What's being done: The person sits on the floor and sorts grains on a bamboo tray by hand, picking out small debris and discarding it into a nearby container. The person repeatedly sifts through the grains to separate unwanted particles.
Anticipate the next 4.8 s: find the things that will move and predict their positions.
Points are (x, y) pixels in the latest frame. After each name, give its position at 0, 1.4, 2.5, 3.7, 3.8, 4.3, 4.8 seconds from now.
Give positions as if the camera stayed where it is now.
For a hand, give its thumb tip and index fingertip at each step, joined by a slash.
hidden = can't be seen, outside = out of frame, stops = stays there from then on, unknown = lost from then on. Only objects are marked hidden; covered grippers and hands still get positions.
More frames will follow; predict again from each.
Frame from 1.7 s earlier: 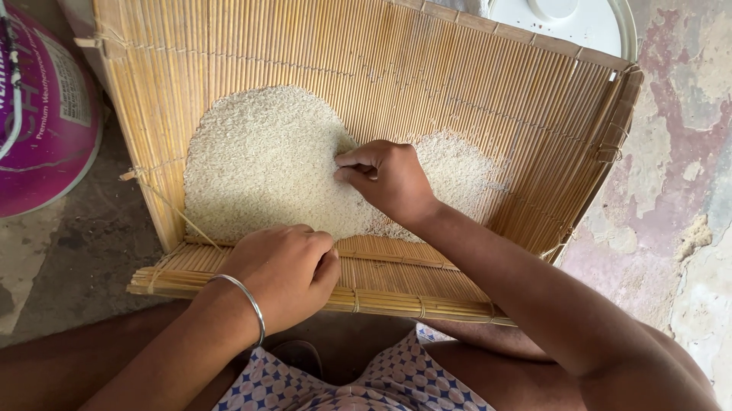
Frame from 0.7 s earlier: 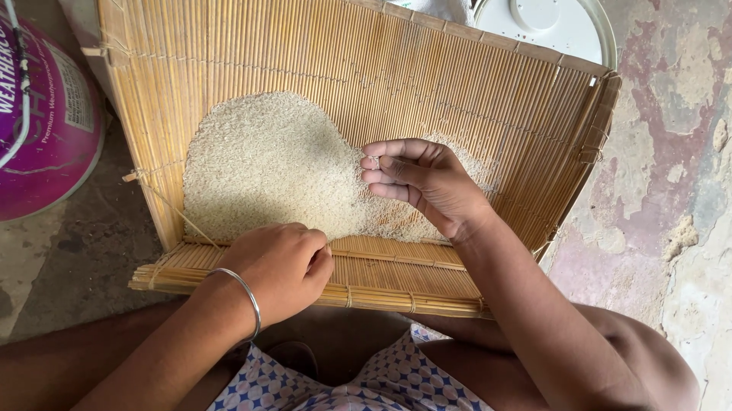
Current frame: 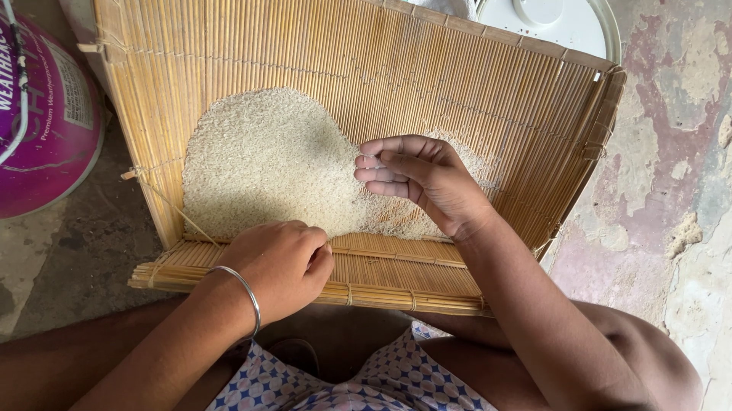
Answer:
woven bamboo winnowing tray: (352, 151) (321, 153) (362, 146) (402, 136) (416, 116) (372, 203) (352, 236)
left hand: (326, 253)/(300, 276) (280, 252)/(264, 253) (329, 234)/(311, 233) (283, 207)/(293, 189) (276, 193)/(284, 169) (233, 210)/(254, 201) (219, 256)/(230, 247)
right hand: (385, 154)/(367, 149) (593, 102)/(592, 96) (447, 159)/(430, 144) (462, 253)/(453, 236) (469, 245)/(462, 229) (390, 320)/(368, 293) (313, 364)/(316, 309)

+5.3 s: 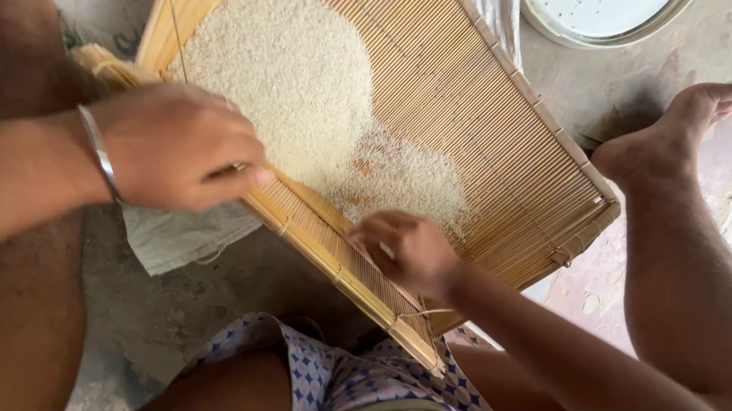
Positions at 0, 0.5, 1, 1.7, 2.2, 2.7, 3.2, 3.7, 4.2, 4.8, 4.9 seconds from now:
woven bamboo winnowing tray: (383, 143) (401, 153) (393, 148) (390, 151) (392, 154) (392, 152) (383, 154) stops
left hand: (266, 183)/(243, 173) (264, 143)/(243, 142) (276, 177)/(252, 162) (286, 191)/(268, 166) (286, 191)/(269, 166) (287, 189)/(267, 161) (284, 192)/(267, 166) stops
right hand: (360, 232)/(353, 239) (347, 210)/(350, 207) (364, 183)/(361, 184) (417, 166)/(404, 168) (426, 173)/(409, 178) (349, 207)/(345, 207) (440, 190)/(423, 194) (399, 183)/(385, 183) (353, 181)/(355, 168) (353, 170)/(352, 167) (363, 166)/(360, 162)

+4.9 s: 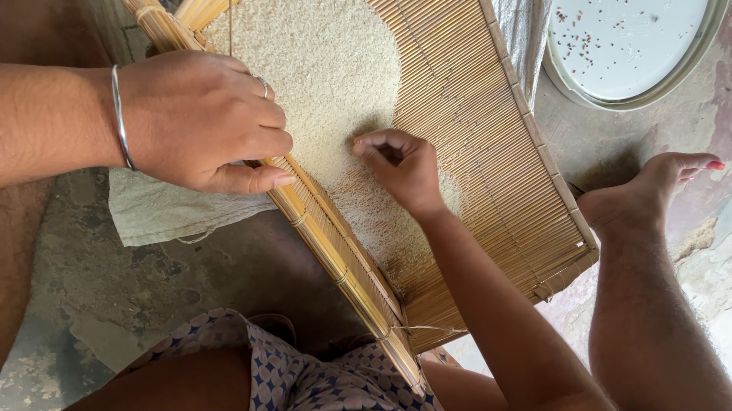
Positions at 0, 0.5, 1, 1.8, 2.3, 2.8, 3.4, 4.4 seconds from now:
woven bamboo winnowing tray: (392, 148) (388, 153) (394, 154) (381, 167) (390, 160) (382, 158) stops
right hand: (362, 151)/(359, 147) (377, 135)/(366, 142) (374, 142)/(370, 149) (584, 72)/(585, 72) (385, 131)/(384, 134) (416, 163)/(406, 162) (351, 157)/(343, 153) (336, 151)/(339, 148)

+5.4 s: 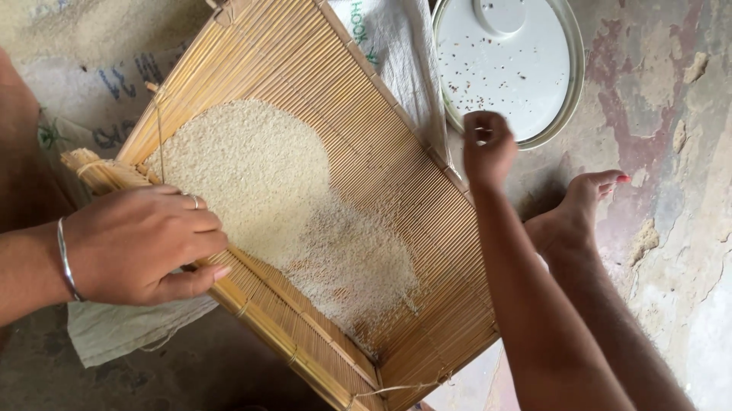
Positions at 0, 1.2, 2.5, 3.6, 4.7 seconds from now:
woven bamboo winnowing tray: (323, 217) (303, 211) (314, 206) (317, 208) (315, 199)
left hand: (218, 270)/(204, 251) (211, 261)/(192, 242) (165, 209)/(217, 212) (154, 212)/(184, 212) (157, 206)/(181, 202)
right hand: (468, 119)/(470, 117) (341, 223)/(327, 232) (358, 302)/(358, 291) (343, 182)/(346, 180) (345, 177)/(347, 181)

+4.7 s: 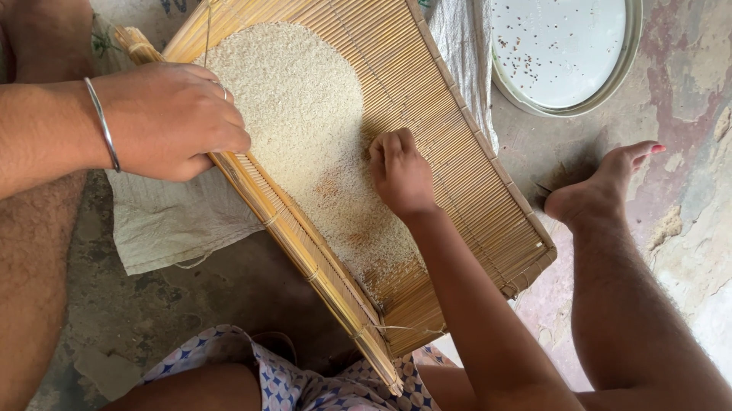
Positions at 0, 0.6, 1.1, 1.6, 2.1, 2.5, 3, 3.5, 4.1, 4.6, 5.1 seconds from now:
woven bamboo winnowing tray: (355, 162) (354, 170) (353, 167) (352, 166) (352, 161) (352, 158) (354, 155) (357, 155) (362, 162) (370, 156) (386, 149)
left hand: (203, 149)/(226, 149) (199, 156)/(224, 154) (192, 155)/(220, 156) (194, 151)/(217, 152) (195, 151)/(212, 149) (200, 147)/(227, 144) (207, 144)/(235, 139) (215, 145)/(244, 136) (214, 142)/(237, 131) (231, 155)/(273, 142) (229, 155)/(273, 132)
right hand: (380, 151)/(381, 155) (510, 96)/(508, 107) (482, 101)/(478, 89) (341, 184)/(342, 187) (362, 172)/(366, 173) (351, 181)/(356, 181) (346, 185)/(353, 184) (352, 188)/(353, 188) (390, 150)/(392, 154) (382, 159)/(367, 144) (364, 170)/(367, 152)

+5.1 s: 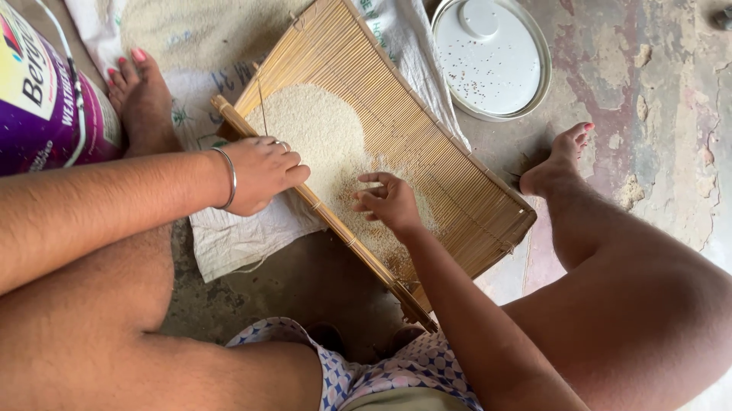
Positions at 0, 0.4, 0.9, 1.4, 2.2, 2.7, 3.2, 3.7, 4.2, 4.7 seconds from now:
woven bamboo winnowing tray: (372, 166) (373, 158) (375, 157) (375, 156) (359, 153) (348, 162) (348, 163) (345, 159) (337, 162) (329, 162)
left hand: (262, 193)/(291, 172) (262, 197)/(296, 165) (263, 192)/(295, 162) (264, 192)/(297, 163) (301, 187)/(291, 176) (294, 196)/(279, 190) (290, 191)/(270, 186) (282, 179)/(269, 181) (282, 178)/(256, 184) (276, 182)/(250, 186)
right hand: (363, 193)/(362, 182) (342, 190)/(338, 179) (330, 194)/(327, 185) (331, 195)/(327, 186) (433, 124)/(433, 121) (461, 107)/(456, 102) (428, 118)/(428, 112) (378, 155)/(355, 152) (350, 197)/(338, 208) (361, 228)/(358, 230)

